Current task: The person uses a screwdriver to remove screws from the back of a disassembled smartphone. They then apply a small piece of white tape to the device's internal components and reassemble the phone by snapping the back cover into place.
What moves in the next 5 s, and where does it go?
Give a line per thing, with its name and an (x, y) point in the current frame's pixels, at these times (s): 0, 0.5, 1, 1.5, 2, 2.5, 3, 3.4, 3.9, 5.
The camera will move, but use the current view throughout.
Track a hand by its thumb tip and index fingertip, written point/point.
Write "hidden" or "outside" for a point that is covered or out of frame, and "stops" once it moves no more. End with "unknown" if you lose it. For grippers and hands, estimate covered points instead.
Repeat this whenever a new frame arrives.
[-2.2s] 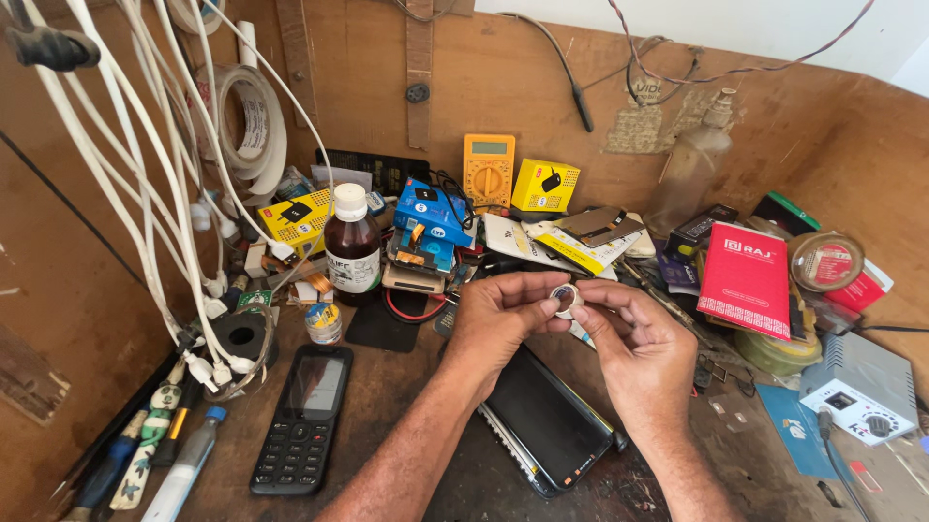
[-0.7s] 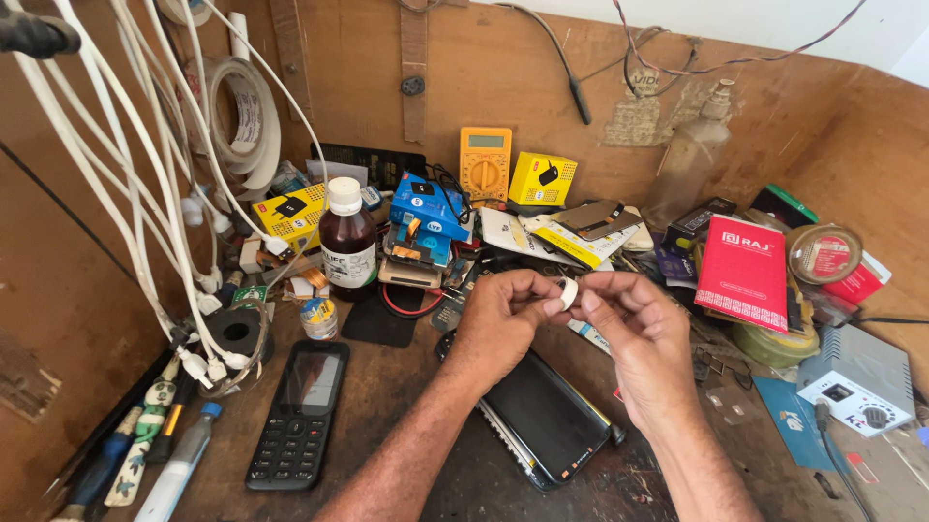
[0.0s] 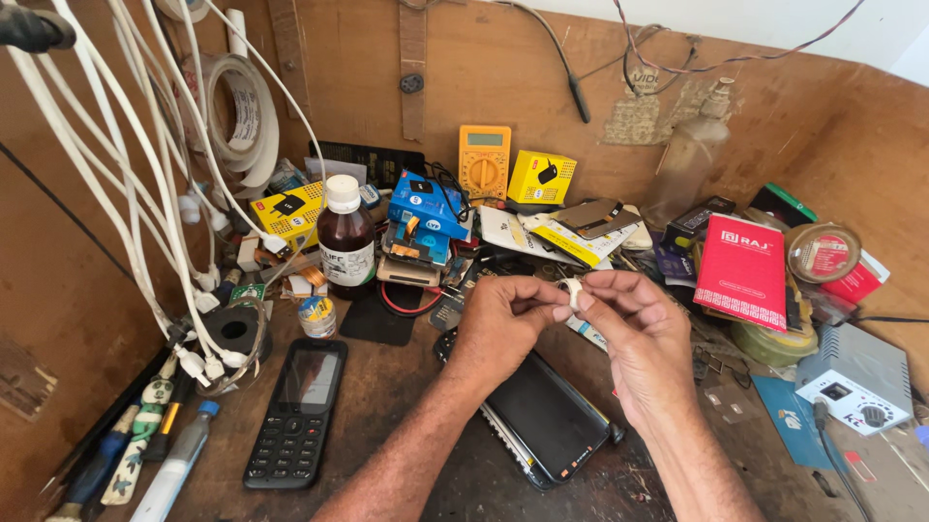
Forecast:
left hand: (565, 310)/(567, 302) (554, 280)/(567, 273) (555, 284)/(566, 278) (554, 284)/(564, 277) (550, 280)/(560, 275) (552, 283)/(563, 278) (552, 281)/(562, 279) (552, 284)/(563, 280) (553, 287)/(562, 281) (548, 280)/(556, 277)

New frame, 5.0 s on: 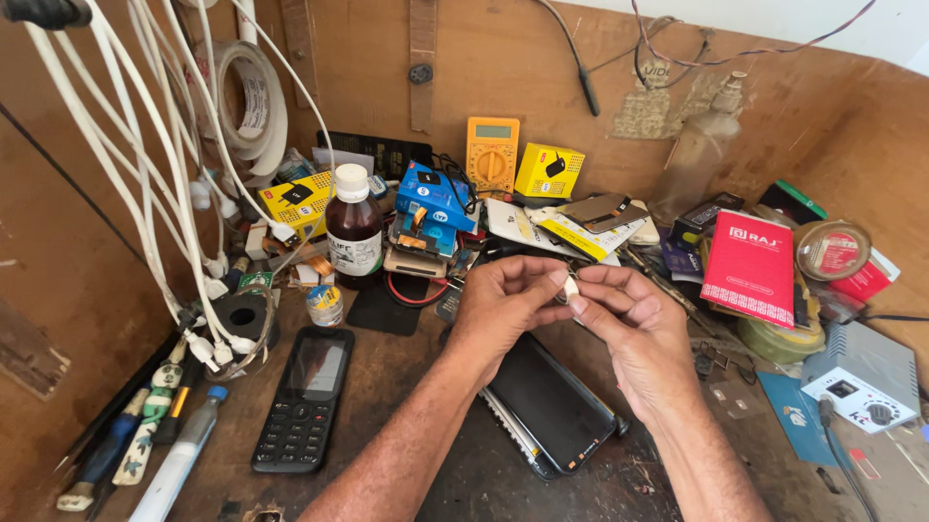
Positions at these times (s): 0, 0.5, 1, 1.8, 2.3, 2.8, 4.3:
left hand: (555, 272)/(563, 270) (559, 279)/(566, 275) (556, 275)/(564, 272) (557, 274)/(566, 271) (559, 277)/(565, 273) (564, 282)/(558, 280) (567, 299)/(562, 290)
right hand: (579, 304)/(583, 277) (579, 301)/(586, 282) (579, 301)/(583, 277) (583, 299)/(584, 276) (585, 297)/(590, 280) (582, 296)/(582, 274) (581, 297)/(578, 304)

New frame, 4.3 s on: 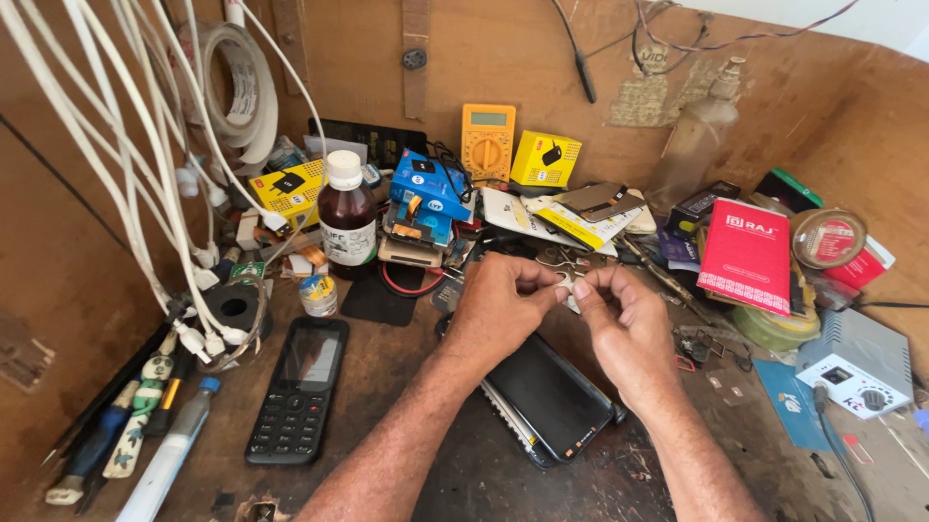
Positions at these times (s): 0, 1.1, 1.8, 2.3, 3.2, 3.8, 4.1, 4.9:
left hand: (564, 289)/(559, 281) (560, 291)/(553, 285) (556, 287)/(544, 283) (559, 296)/(546, 289) (561, 296)/(551, 289) (559, 298)/(547, 292) (554, 299)/(543, 292) (548, 300)/(543, 293)
right hand: (579, 288)/(575, 295) (578, 290)/(585, 289) (591, 286)/(594, 291) (573, 293)/(576, 286) (577, 289)/(573, 297) (576, 291)/(575, 276) (571, 296)/(578, 289) (571, 302)/(577, 295)

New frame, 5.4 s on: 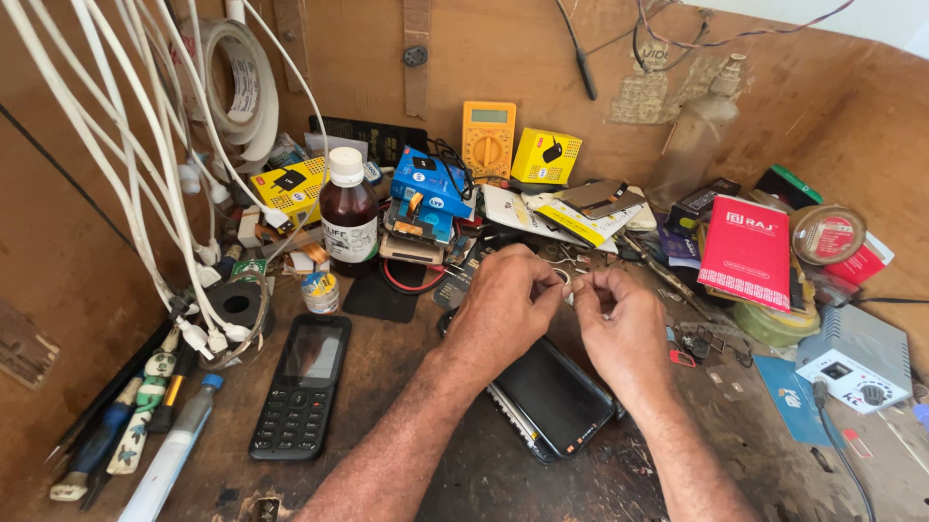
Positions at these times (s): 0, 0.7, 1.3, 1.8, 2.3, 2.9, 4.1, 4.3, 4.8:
small white tape roll: (559, 278) (550, 313) stops
small piece of white tape: (570, 296) (585, 276) (570, 280) stops
left hand: (560, 288)/(552, 282) (561, 283)/(558, 249) (560, 281)/(561, 249) (555, 281)/(552, 248) (551, 279)/(543, 248) stops
right hand: (579, 288)/(581, 287) (599, 275)/(588, 278) (581, 279)/(570, 278) (579, 278)/(567, 279) (582, 277)/(576, 279) (576, 279)/(568, 283) (574, 280)/(573, 279) (571, 280)/(570, 283) (571, 287)/(571, 290)

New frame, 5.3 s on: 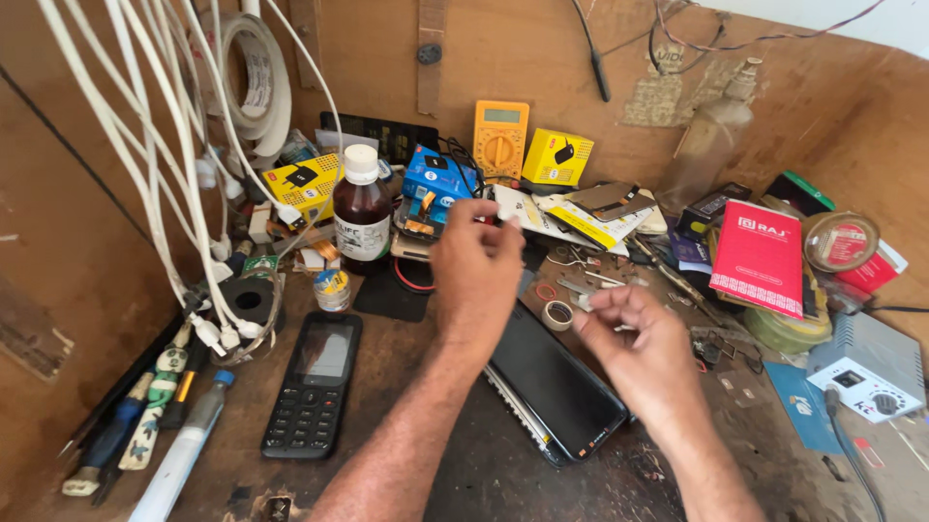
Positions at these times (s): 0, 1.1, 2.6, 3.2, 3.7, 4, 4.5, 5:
small piece of white tape: (585, 302) (603, 329) (614, 276) (582, 269) (578, 270) (579, 269) hidden hidden
black phone back cover: (553, 381) (573, 346) (546, 323) stops
left hand: (516, 222)/(495, 211) (510, 216)/(465, 205) (564, 279)/(546, 266) (561, 280)/(556, 267) (564, 282)/(560, 267) (562, 280)/(556, 266) (563, 281)/(557, 265) (564, 276)/(563, 264)
right hand: (580, 320)/(590, 307) (604, 329)/(632, 305) (633, 281)/(621, 281) (598, 269)/(587, 274) (593, 269)/(582, 273) (594, 268)/(584, 275) (591, 275)/(568, 277) (592, 266)/(561, 273)

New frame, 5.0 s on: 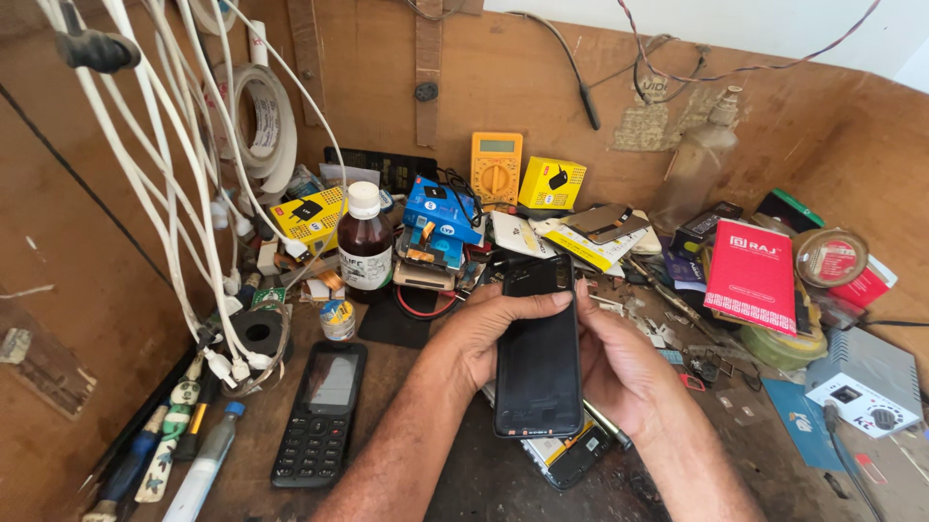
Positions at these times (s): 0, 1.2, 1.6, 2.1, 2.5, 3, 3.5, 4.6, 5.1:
black phone back cover: (539, 347) (542, 344) (540, 329) (530, 307) (534, 312) (557, 300) (591, 281) (632, 279) (628, 277)
smartphone body with exposed battery: (560, 448) (560, 448) (560, 448) (560, 448) (560, 448) (560, 448) (560, 448) (575, 438) (563, 418)
left hand: (558, 298)/(557, 285) (559, 298)/(538, 273) (539, 283)/(525, 265) (517, 264)/(507, 245) (525, 266)/(514, 248) (537, 251)/(526, 250) (478, 328)/(447, 324) (555, 363)/(466, 314) (558, 369)/(492, 322)
right hand: (586, 287)/(556, 294) (583, 307)/(568, 288) (589, 317)/(572, 312) (629, 296)/(538, 311) (606, 303)/(532, 308) (620, 303)/(544, 302) (660, 294)/(575, 291) (674, 305)/(612, 297) (656, 305)/(613, 300)

